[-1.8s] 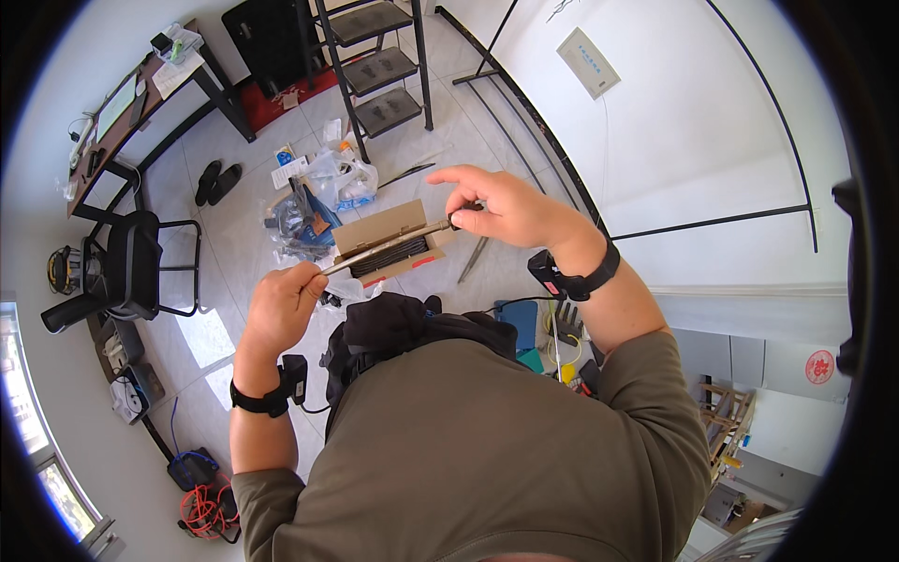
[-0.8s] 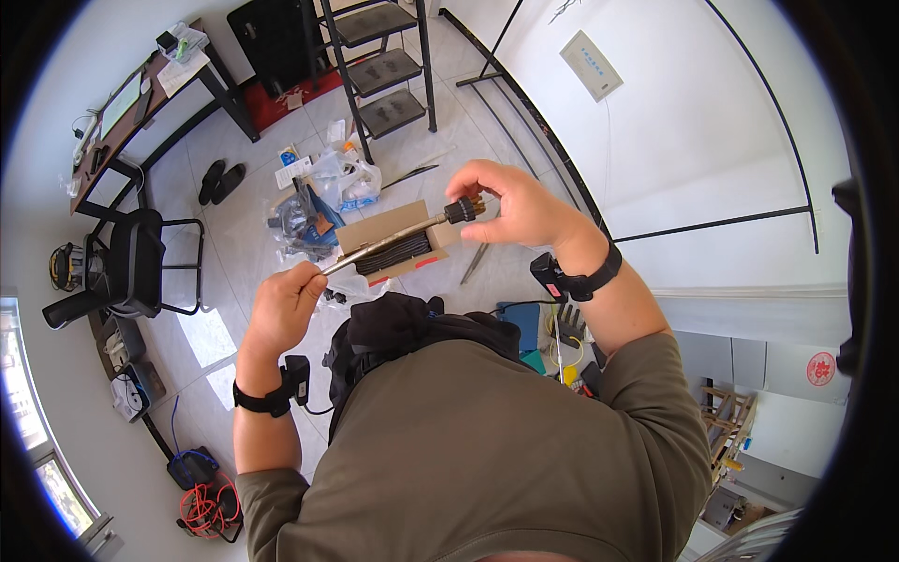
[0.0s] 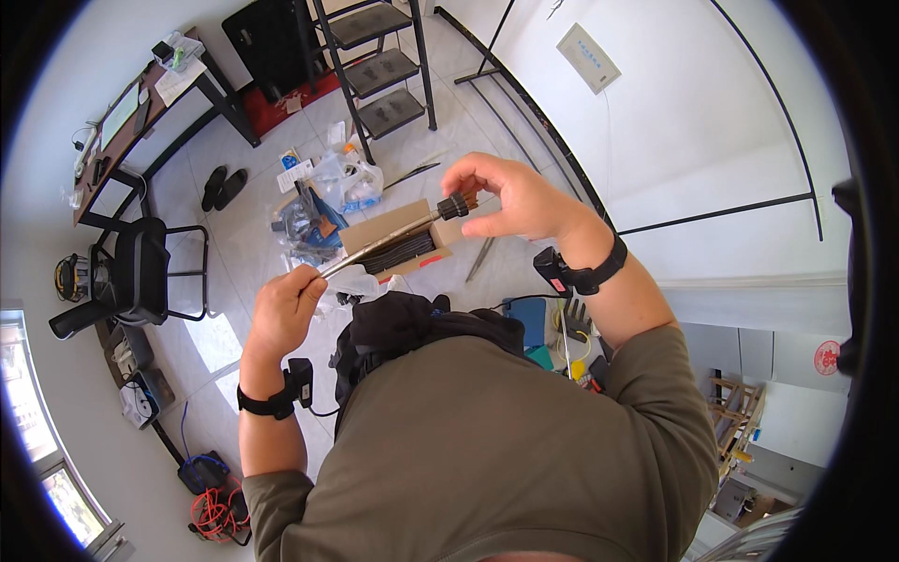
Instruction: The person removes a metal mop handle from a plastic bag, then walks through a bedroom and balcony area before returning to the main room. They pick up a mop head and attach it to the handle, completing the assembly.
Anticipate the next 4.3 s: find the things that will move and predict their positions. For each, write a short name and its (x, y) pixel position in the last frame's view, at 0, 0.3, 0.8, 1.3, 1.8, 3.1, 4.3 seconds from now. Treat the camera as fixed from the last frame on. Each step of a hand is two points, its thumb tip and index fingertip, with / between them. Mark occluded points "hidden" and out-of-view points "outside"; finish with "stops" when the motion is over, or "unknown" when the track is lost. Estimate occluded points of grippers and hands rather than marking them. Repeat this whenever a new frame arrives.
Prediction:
bent metal tube: (378, 243) (380, 242) (382, 243) (382, 241) (385, 241) (354, 257) (370, 225)
small black brush head with brass bristles: (457, 205) (460, 203) (456, 211) (462, 205) (465, 201) (419, 236) (453, 190)
translucent white plastic bag of brush attachments: (351, 282) (352, 281) (352, 282) (354, 279) (357, 277) (337, 235) (365, 259)
left hand: (323, 283)/(316, 287) (325, 279)/(318, 284) (326, 279)/(319, 283) (327, 278)/(320, 283) (329, 274)/(323, 281) (332, 255)/(333, 257) (322, 252)/(319, 254)
right hand: (461, 208)/(451, 189) (466, 207)/(446, 176) (462, 219)/(440, 164) (463, 220)/(437, 157) (464, 222)/(441, 166) (417, 271)/(416, 231) (451, 207)/(438, 176)

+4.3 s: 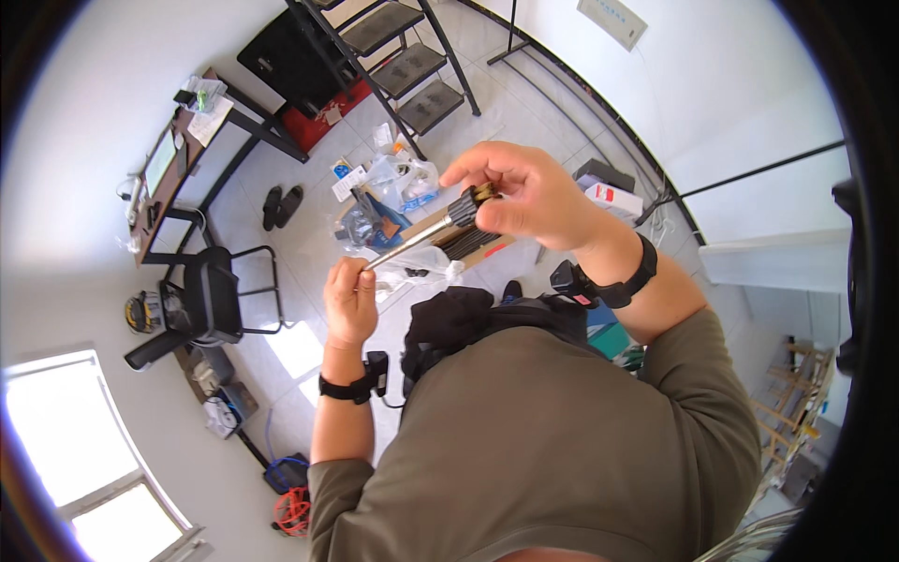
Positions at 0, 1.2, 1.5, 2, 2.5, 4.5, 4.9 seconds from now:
bent metal tube: (407, 243) (426, 236) stops
translucent white plastic bag of brush attachments: (414, 270) (406, 283) (403, 282) (394, 298) (405, 288) (406, 276) (407, 280)
right hand: (471, 223)/(457, 191) (486, 206)/(477, 191) (486, 202)/(483, 196) (487, 212)/(480, 200) (489, 207)/(485, 199) (486, 211)/(480, 188) (490, 210)/(478, 184)

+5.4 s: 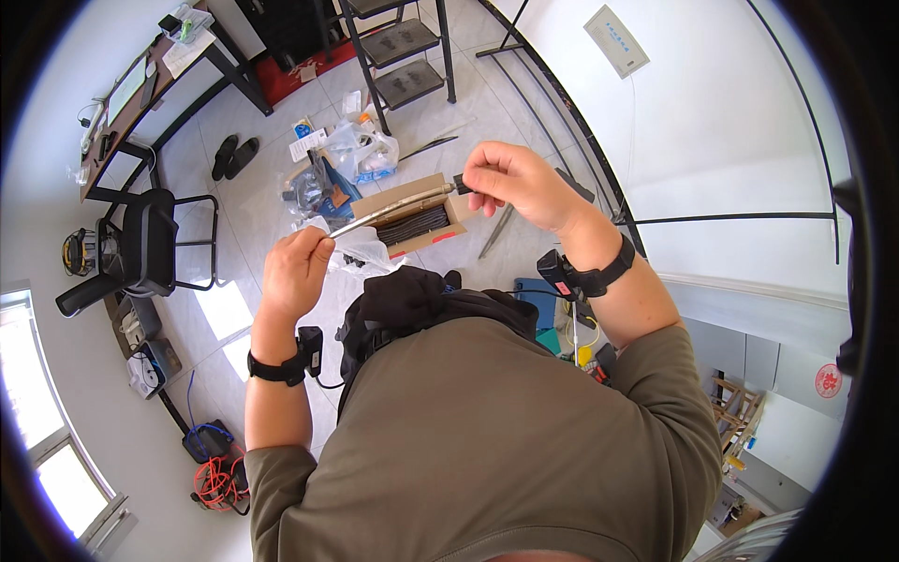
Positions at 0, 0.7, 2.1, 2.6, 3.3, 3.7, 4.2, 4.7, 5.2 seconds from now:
small black brush head with brass bristles: (462, 184) (473, 176) (464, 181) (469, 185) (474, 176) (476, 176) (467, 159) (459, 170) (470, 162)
translucent white plastic bag of brush attachments: (360, 249) (359, 254) (357, 253) (362, 250) (341, 245) (345, 291) (344, 294) (343, 291) (336, 294)
left hand: (329, 239)/(323, 245) (331, 240)/(324, 247) (335, 237)/(329, 242) (341, 241)/(333, 247) (345, 242)/(335, 248) (354, 235)/(349, 239) (346, 231)/(339, 235) (344, 235)/(339, 239) (343, 240)/(334, 240)
right hand: (471, 187)/(469, 179) (470, 193)/(467, 175) (471, 186)/(465, 176) (469, 176)/(465, 168) (470, 186)/(470, 175) (479, 172)/(472, 160) (468, 166)/(462, 151) (459, 157)/(457, 158) (468, 174)/(464, 155)

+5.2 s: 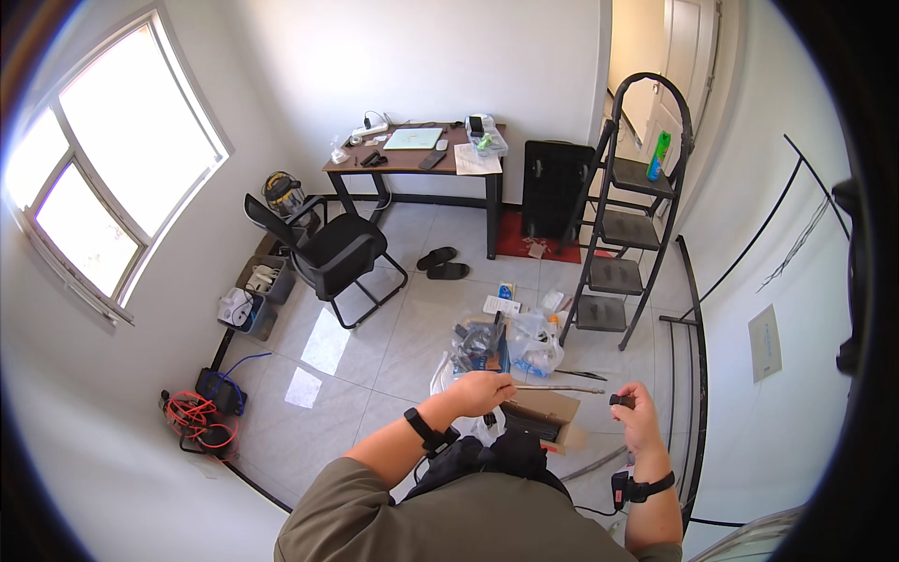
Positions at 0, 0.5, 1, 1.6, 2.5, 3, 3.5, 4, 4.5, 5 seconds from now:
bent metal tube: (555, 388) (531, 336) (548, 314) (549, 299) (504, 292) (499, 300) (500, 319) (507, 330) (514, 328) (510, 313)
small black brush head with brass bristles: (621, 400) (610, 414) (566, 412) (535, 420) (569, 452) (568, 451) (566, 454) (567, 454) (571, 453) (574, 445)
translucent white plastic bag of brush attachments: (478, 421) (514, 409) (536, 385) (533, 399) (542, 418) stops
left hand: (514, 395)/(505, 390) (496, 375)/(493, 365) (517, 363)/(509, 356) (524, 380)/(520, 369) (499, 391)/(499, 377) (494, 395)/(495, 381) (493, 399)/(492, 388) stops
right hand: (614, 407)/(620, 394) (607, 417)/(607, 409) (561, 414)/(561, 407) (531, 418)/(539, 406) (565, 458)/(587, 421) (563, 457)/(586, 425) (562, 458)/(574, 447) (561, 458)/(580, 437) (567, 455)/(587, 429) (566, 444)/(584, 431)

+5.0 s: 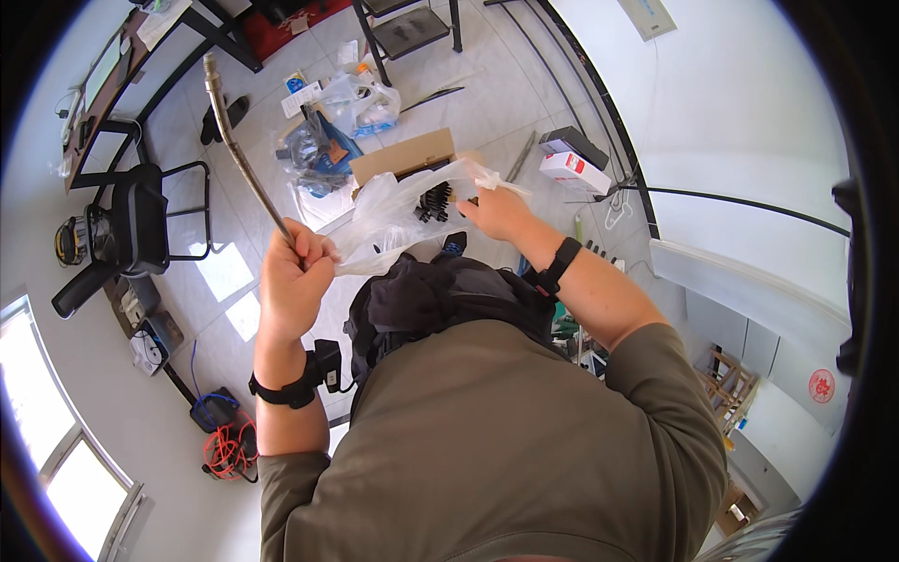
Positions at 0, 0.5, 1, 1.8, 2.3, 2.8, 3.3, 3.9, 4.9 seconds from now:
bent metal tube: (239, 155) (248, 156) (242, 167) (246, 201) (343, 174) (348, 149) (322, 157) (374, 135) (188, 164)
translucent white plastic bag of brush attachments: (405, 214) (407, 215) (389, 226) (362, 243) (426, 231) (439, 203) (429, 209) (385, 220) (342, 202)
left hand: (322, 261)/(307, 255) (326, 261)/(311, 253) (314, 265)/(298, 257) (304, 292)/(290, 288) (352, 256)/(338, 254) (353, 230)/(346, 222) (339, 234)/(335, 227) (370, 226)/(349, 227) (267, 264)/(242, 263)
right hand: (463, 208)/(473, 177) (470, 218)/(476, 181) (452, 245)/(463, 232) (428, 213)/(435, 217) (506, 201)/(488, 196) (536, 197)/(513, 180) (530, 205)/(500, 180) (447, 208)/(422, 185) (489, 154)/(451, 137)

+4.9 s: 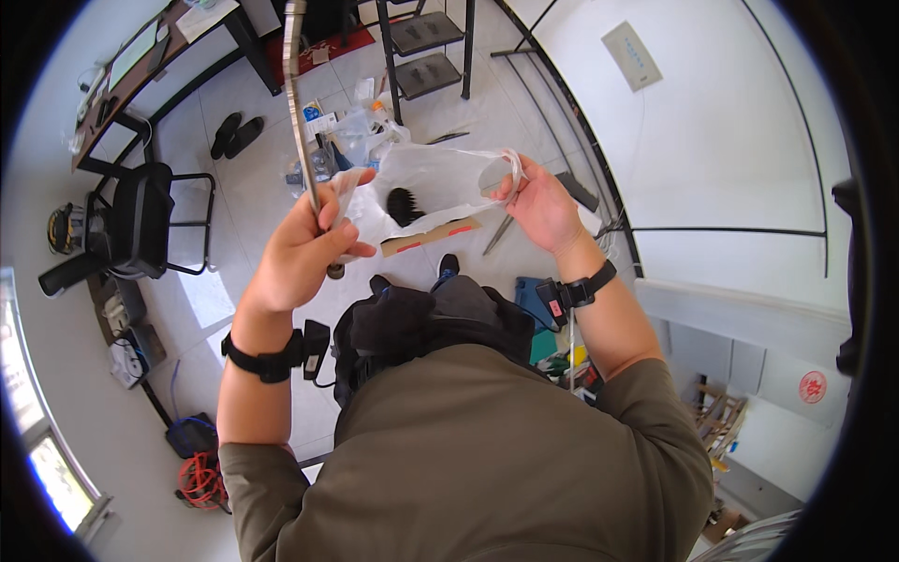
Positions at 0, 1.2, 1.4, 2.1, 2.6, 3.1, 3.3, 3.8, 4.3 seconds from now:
bent metal tube: (296, 112) (336, 83) (365, 92) (294, 107) (306, 102) (287, 74) (279, 70) (277, 60) (208, 117)
translucent white plastic bag of brush attachments: (421, 187) (485, 155) (495, 148) (494, 165) (507, 175) (499, 186) (498, 191) (462, 195) (430, 177)
left hand: (351, 227)/(326, 222) (456, 222)/(404, 209) (458, 232)/(415, 215) (432, 243)/(376, 230) (448, 239)/(383, 226) (459, 241)/(390, 227) (458, 240)/(389, 226) (463, 231)/(392, 227) (367, 264)/(331, 252)
right hand: (536, 167)/(501, 154) (465, 184)/(452, 173) (486, 188)/(474, 172) (504, 160)/(494, 150) (499, 160)/(490, 166) (493, 180)/(484, 176) (488, 197)/(481, 179) (470, 189)/(464, 183) (497, 160)/(486, 181)

